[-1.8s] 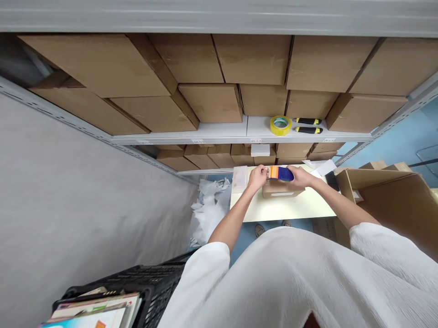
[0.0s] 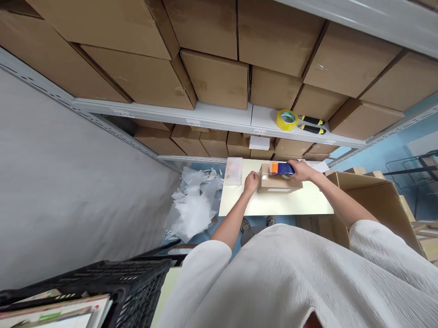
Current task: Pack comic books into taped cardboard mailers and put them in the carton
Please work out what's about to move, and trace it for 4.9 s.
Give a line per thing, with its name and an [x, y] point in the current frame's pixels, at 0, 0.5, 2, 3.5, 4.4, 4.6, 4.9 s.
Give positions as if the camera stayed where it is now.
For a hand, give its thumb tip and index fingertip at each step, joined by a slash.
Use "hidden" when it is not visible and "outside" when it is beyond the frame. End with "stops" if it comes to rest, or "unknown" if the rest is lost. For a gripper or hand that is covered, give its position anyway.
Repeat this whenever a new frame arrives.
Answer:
blue and orange tape dispenser: [282, 168] [282, 170] [277, 183] [303, 189] [295, 191] [300, 192] [301, 189]
small cardboard mailer box: [281, 179] [281, 181] [286, 191] [292, 188] [279, 190] stops
left hand: [176, 172]/[179, 175] [179, 171]/[180, 175] [187, 190]/[190, 164] [179, 189]/[184, 163] [205, 193]/[210, 165] [204, 191]/[209, 166] [202, 191]/[208, 167]
right hand: [206, 174]/[207, 166] [206, 174]/[206, 166] [208, 176]/[202, 164] [236, 180]/[231, 168] [230, 179]/[225, 170] [232, 180]/[228, 169] [236, 180]/[231, 169]

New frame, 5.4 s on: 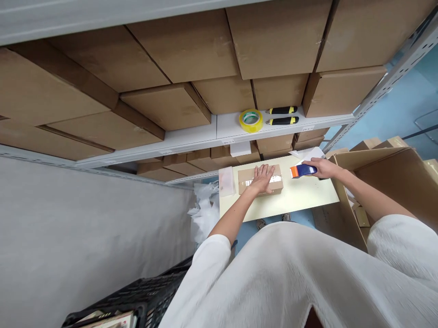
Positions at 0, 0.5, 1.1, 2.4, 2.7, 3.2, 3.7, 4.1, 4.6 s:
blue and orange tape dispenser: [303, 170] [293, 172] [292, 172] [255, 128] [222, 111] [218, 104] [229, 116] stops
small cardboard mailer box: [261, 180] [262, 181] [264, 182] [250, 183] [243, 176] [236, 174] [255, 179] [274, 172] [277, 172]
left hand: [193, 191]/[195, 164] [194, 192]/[195, 165] [193, 193]/[195, 166] [184, 204]/[184, 173] [182, 205]/[180, 174] [182, 206]/[177, 175] [190, 198]/[187, 167] [195, 189]/[186, 155] [187, 193]/[173, 163]
right hand: [228, 172]/[223, 161] [218, 175]/[212, 166] [214, 173]/[210, 169] [176, 140]/[170, 129] [150, 134]/[140, 120] [152, 131]/[144, 120] [191, 162]/[187, 159] [202, 155]/[200, 153] [198, 165]/[194, 159]

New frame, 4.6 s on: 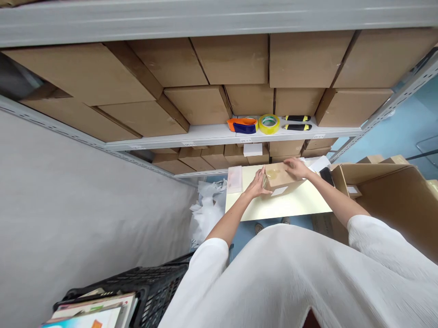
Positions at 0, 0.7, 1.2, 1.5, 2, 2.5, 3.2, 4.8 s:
small cardboard mailer box: [282, 178] [277, 181] [281, 170] [271, 174] [266, 172] [267, 175] [267, 180] [264, 174]
pale pink wrapped comic book: [235, 179] [235, 179] [235, 179] [235, 179] [235, 179] [235, 179] [235, 179] [223, 169]
left hand: [195, 192]/[185, 162] [205, 189]/[206, 165] [190, 187]/[186, 158] [178, 190]/[178, 167] [176, 174]/[182, 170] [177, 187]/[174, 173] [176, 195]/[175, 171] [151, 178]/[150, 174]
right hand: [207, 167]/[203, 161] [211, 163]/[208, 161] [212, 157]/[210, 153] [209, 161]/[208, 156] [201, 168]/[205, 158] [209, 168]/[207, 158] [209, 175]/[205, 171] [201, 191]/[196, 165]

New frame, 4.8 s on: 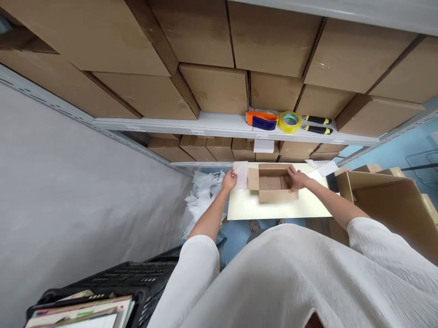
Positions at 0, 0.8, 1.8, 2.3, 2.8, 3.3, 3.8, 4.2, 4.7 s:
small cardboard mailer box: [276, 183] [282, 189] [277, 190] [275, 195] [277, 195] [277, 190] [278, 188] [279, 187] [277, 184]
pale pink wrapped comic book: [240, 175] [233, 178] [230, 159] [281, 178] [282, 194] stops
left hand: [156, 174]/[155, 169] [159, 177]/[152, 174] [149, 157]/[143, 149] [180, 168]/[182, 161] [185, 172]/[190, 167] [165, 173]/[168, 168] [169, 174]/[169, 172] [177, 177]/[173, 173] [174, 181]/[177, 178]
right hand: [208, 192]/[205, 166] [210, 192]/[208, 165] [207, 192]/[205, 166] [206, 192]/[205, 164] [207, 191]/[207, 163] [208, 188]/[210, 163] [223, 169]/[226, 163] [216, 174]/[217, 168] [212, 175]/[213, 165]

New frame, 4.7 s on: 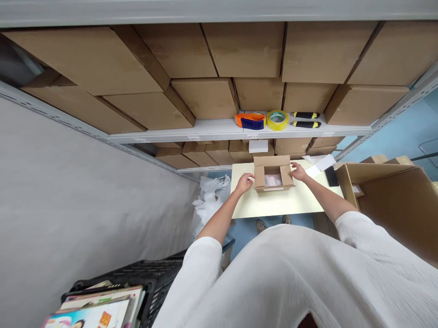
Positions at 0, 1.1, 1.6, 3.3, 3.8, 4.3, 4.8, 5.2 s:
blue and orange tape dispenser: [250, 121] [250, 121] [250, 121] [276, 167] [276, 168] [272, 170] [276, 169] [277, 168]
left hand: [171, 180]/[174, 177] [177, 178]/[175, 175] [178, 180]/[174, 177] [178, 181]/[174, 177] [183, 169]/[181, 168] [179, 172]/[172, 164] unknown
right hand: [209, 172]/[210, 162] [207, 175]/[206, 169] [194, 150]/[191, 145] [201, 180]/[199, 170] [198, 180]/[200, 170] [194, 179]/[198, 173] [200, 178]/[203, 172] [205, 177]/[202, 172]

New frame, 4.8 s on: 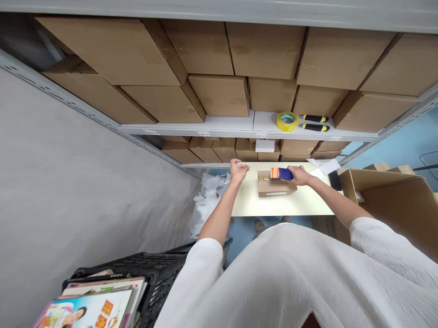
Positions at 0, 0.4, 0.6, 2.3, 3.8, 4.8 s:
blue and orange tape dispenser: [282, 174] [281, 173] [281, 171] [281, 170] [310, 179] [309, 186]
right hand: [205, 178]/[208, 173] [210, 178]/[208, 173] [209, 177]/[207, 172] [206, 177]/[205, 171] [237, 177]/[234, 171] [232, 179]/[232, 173]

